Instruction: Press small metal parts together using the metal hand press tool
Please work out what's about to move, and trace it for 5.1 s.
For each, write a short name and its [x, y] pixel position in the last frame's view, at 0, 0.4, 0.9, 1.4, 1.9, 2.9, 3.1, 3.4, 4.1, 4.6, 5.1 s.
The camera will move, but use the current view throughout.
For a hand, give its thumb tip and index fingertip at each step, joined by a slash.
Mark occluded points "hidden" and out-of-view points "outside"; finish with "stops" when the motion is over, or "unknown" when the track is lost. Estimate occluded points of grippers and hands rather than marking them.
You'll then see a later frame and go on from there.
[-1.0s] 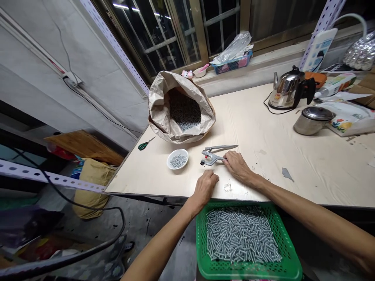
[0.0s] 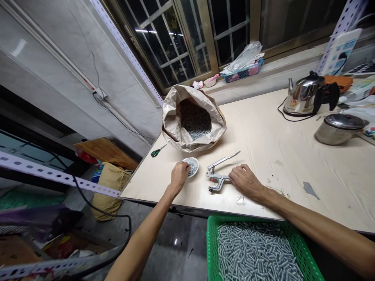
metal hand press pliers: [221, 179] [219, 181] [219, 183] [220, 189] [222, 189] [222, 187] [228, 184] [229, 185] [220, 190] [220, 191] [220, 187]
left hand: [189, 168]/[190, 169] [209, 186]/[208, 187] [214, 188]/[208, 196] unknown
right hand: [231, 176]/[232, 180] [231, 179]/[227, 181] [229, 179]/[231, 184] [228, 183]/[231, 187] [228, 185]/[231, 187] [233, 189]/[234, 178] [234, 190]/[234, 179] [232, 186]/[233, 184] [231, 187]/[232, 188] stops

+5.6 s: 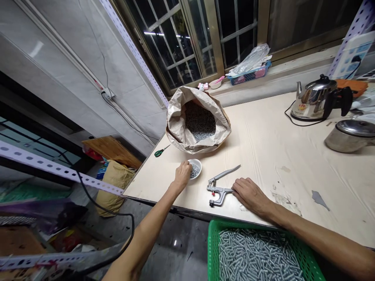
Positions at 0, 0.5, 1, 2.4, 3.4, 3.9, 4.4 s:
metal hand press pliers: [223, 191] [222, 191] [223, 192] [224, 196] [224, 195] [229, 191] [232, 192]
left hand: [190, 169]/[192, 171] [198, 185]/[202, 184] [206, 192]/[206, 195] [218, 203]/[210, 209] [219, 203]/[211, 208] [232, 198]/[233, 182] [234, 196]/[234, 195]
right hand: [234, 190]/[235, 193] [234, 190]/[235, 192] [233, 189]/[236, 193] [232, 192]/[235, 193] [237, 199]/[233, 180] [236, 198]/[235, 184] [235, 195]/[239, 195]

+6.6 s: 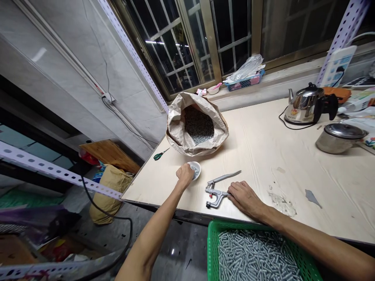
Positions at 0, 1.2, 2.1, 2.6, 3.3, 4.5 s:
metal hand press pliers: [220, 194] [220, 196] [221, 197] [222, 195] [227, 192] [218, 190]
left hand: [191, 169]/[191, 170] [213, 203]/[209, 207] [215, 204]/[209, 207] [221, 199]/[216, 189] [230, 195]/[227, 193] [207, 191]/[203, 193]
right hand: [229, 194]/[230, 197] [226, 193]/[230, 195] [234, 203]/[227, 176] [232, 198]/[232, 186] [230, 193]/[233, 194] [230, 187]/[232, 189]

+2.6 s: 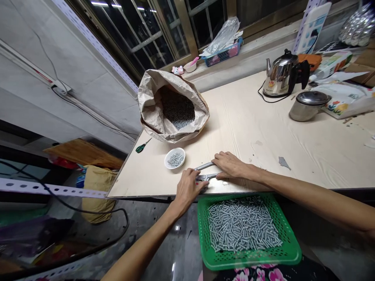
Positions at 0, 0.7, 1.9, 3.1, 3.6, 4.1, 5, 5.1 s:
left hand: [205, 180]/[201, 172] [214, 175]/[212, 174] [193, 175]/[188, 178] [175, 159]/[178, 160] [196, 174]/[195, 177] [199, 174]/[192, 181] [203, 186]/[194, 190] [203, 186]/[193, 190]
right hand: [217, 177]/[215, 167] [214, 173]/[217, 173] [214, 168]/[216, 169] [213, 170]/[211, 168] [213, 169]/[215, 170] [213, 169]/[216, 170] [213, 173]/[215, 172] [212, 176]/[214, 171]

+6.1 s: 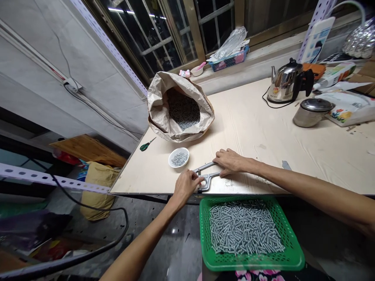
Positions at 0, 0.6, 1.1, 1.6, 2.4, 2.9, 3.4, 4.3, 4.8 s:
metal hand press pliers: [207, 176] [215, 173] [207, 176] [210, 170] [209, 171] [208, 171] [207, 170] [207, 176] [207, 177]
left hand: [204, 178]/[198, 179] [214, 176]/[214, 175] [201, 176]/[194, 183] [196, 180]/[195, 183] [182, 157]/[183, 158] [186, 159]/[188, 161] [198, 174]/[198, 178] [202, 183]/[198, 185] [204, 183]/[197, 185]
right hand: [221, 176]/[218, 165] [219, 175]/[220, 174] [218, 175]/[217, 173] [220, 168]/[221, 169] [219, 168]/[219, 170] [219, 169]/[219, 170] [214, 169]/[217, 171] [213, 173]/[216, 174] [211, 174]/[212, 174]

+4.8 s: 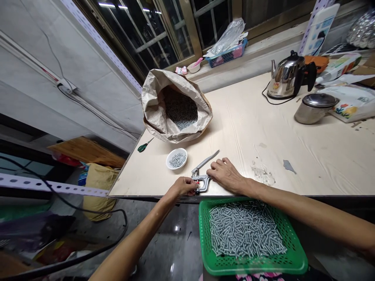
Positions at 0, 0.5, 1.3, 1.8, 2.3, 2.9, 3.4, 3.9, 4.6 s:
metal hand press pliers: [206, 178] [198, 178] [206, 178] [206, 178] [211, 174] [209, 176] [204, 176] [208, 167] [207, 167]
left hand: [202, 185]/[196, 187] [200, 186]/[195, 191] [200, 186]/[196, 191] [199, 185]/[195, 193] [214, 178]/[212, 166] [208, 172]/[207, 164] [198, 183]/[193, 188] [193, 176]/[193, 177] [179, 160]/[182, 160]
right hand: [209, 176]/[210, 175] [202, 185]/[202, 185] [216, 180]/[208, 157] [218, 177]/[216, 165] [218, 178]/[215, 166] [216, 175]/[211, 166] [212, 172]/[212, 173] [217, 165]/[217, 166] [216, 164]/[216, 166]

